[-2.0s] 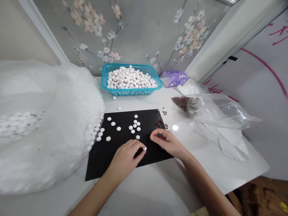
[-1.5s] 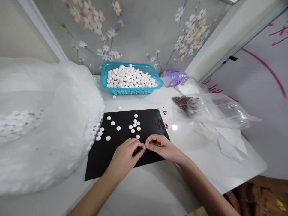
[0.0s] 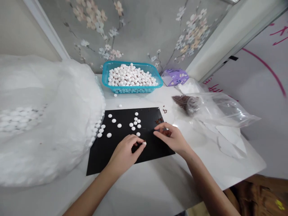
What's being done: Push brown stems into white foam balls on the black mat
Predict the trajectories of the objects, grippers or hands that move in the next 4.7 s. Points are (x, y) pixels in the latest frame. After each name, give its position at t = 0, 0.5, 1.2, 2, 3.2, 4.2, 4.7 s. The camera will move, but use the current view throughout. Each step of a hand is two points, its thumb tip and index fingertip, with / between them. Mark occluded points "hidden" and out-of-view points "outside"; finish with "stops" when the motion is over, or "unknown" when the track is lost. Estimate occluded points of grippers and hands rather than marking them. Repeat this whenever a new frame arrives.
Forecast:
left hand: (143, 145)/(144, 145) (142, 144)/(142, 141) (146, 150)/(144, 150) (136, 139)/(136, 134) (137, 137)/(137, 138) stops
right hand: (156, 132)/(156, 131) (163, 127)/(159, 126) (150, 129)/(150, 132) (143, 131)/(142, 134) (142, 136)/(141, 137) (144, 139)/(141, 141) (147, 142)/(140, 142)

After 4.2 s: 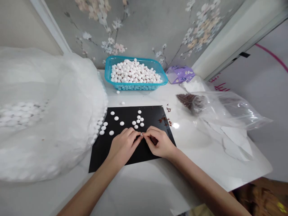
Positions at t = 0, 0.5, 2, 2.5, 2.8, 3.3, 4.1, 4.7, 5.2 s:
white foam ball: (142, 134) hidden (141, 146) stops
white foam ball: (136, 127) (136, 127) (137, 127) (139, 132) stops
left hand: (140, 136)/(140, 136) (140, 137)/(140, 137) (136, 133)/(136, 128) (138, 135)/(139, 134) (139, 137)/(140, 130) (139, 136)/(140, 131) stops
right hand: (147, 137)/(144, 140) (149, 141)/(142, 140) (162, 122)/(159, 122) (149, 129)/(147, 129) (147, 133)/(144, 134) (146, 134)/(143, 136) (146, 138)/(142, 138) (148, 139)/(142, 139) (148, 136)/(143, 135)

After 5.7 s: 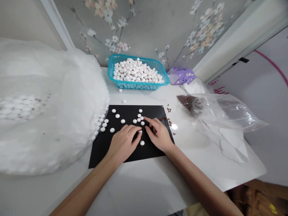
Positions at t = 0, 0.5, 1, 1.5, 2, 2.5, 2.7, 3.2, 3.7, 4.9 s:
white foam ball: (143, 123) (143, 123) (143, 123) (146, 126) (147, 131) (147, 131) (147, 131) (146, 133) stops
left hand: (140, 133)/(141, 131) (141, 132)/(142, 133) (134, 136)/(139, 134) (143, 136)/(147, 129) (138, 132)/(142, 129) (143, 135)/(144, 127) (145, 137)/(147, 130) (143, 136)/(148, 130) (144, 135)/(146, 133) (143, 135)/(145, 134)
right hand: (148, 127)/(144, 118) (169, 117)/(165, 116) (162, 120)/(163, 122) (164, 121)/(162, 120) (162, 124)/(161, 126) (152, 129)/(154, 133) (152, 128)/(154, 131) (148, 132)/(150, 135) (148, 132)/(149, 135) (146, 131)/(150, 134)

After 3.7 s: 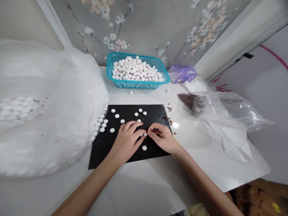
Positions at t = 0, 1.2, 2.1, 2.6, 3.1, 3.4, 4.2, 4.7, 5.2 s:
white foam ball: (167, 91) (167, 91) (158, 109) (152, 120) (150, 131) (150, 131) (147, 128) stops
left hand: (144, 135)/(146, 133) (143, 135)/(145, 134) (140, 135)/(141, 135) (140, 135)/(141, 135) (140, 133)/(141, 132) (144, 135)/(147, 126) (147, 129)/(148, 128) stops
right hand: (148, 132)/(149, 135) (146, 131)/(150, 134) (169, 92)/(171, 88) (156, 121)/(156, 117) (177, 128)/(173, 126) (177, 135)/(177, 137) (150, 126)/(152, 130) (150, 126)/(151, 129) (148, 126)/(150, 128)

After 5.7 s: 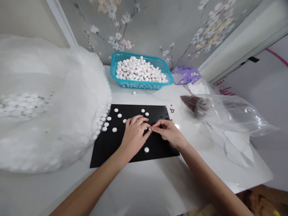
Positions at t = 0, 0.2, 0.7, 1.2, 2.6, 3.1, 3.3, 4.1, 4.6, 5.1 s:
white foam ball: (149, 128) (150, 128) (148, 128) hidden (155, 132) stops
white foam ball: (147, 114) (147, 114) (151, 117) (155, 120) (156, 124) stops
left hand: (150, 129)/(150, 130) (149, 129)/(150, 129) (147, 130)/(148, 129) (150, 130)/(154, 121) (152, 131)/(154, 124) stops
right hand: (151, 127)/(155, 130) (150, 124)/(154, 126) (143, 113)/(144, 114) (160, 118)/(156, 117) (164, 117)/(161, 118) (162, 123)/(160, 123) (161, 124)/(158, 125) (159, 128)/(153, 126) (157, 128)/(154, 127) (156, 127)/(153, 124)

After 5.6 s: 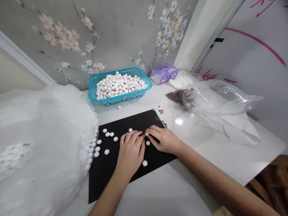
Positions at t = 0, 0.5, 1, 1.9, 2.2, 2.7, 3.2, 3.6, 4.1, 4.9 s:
white foam ball: hidden hidden hidden hidden (132, 134) (132, 134) (135, 132) (137, 134) (138, 133) (146, 140)
left hand: (143, 141)/(147, 136) (143, 141)/(147, 139) (143, 141)/(147, 139) (141, 140)/(143, 136) (130, 135)/(132, 132) (131, 138)/(132, 134) (135, 136)/(134, 134) (136, 136)/(135, 135) (138, 136)/(138, 135) (145, 142)/(145, 134)
right hand: (149, 136)/(145, 133) (150, 136)/(145, 134) (149, 135)/(146, 132) (150, 135)/(146, 132) (150, 135)/(147, 132) (150, 136)/(149, 134) (155, 132)/(151, 128) (161, 124)/(158, 122) (158, 124)/(158, 125) (148, 137)/(151, 141)

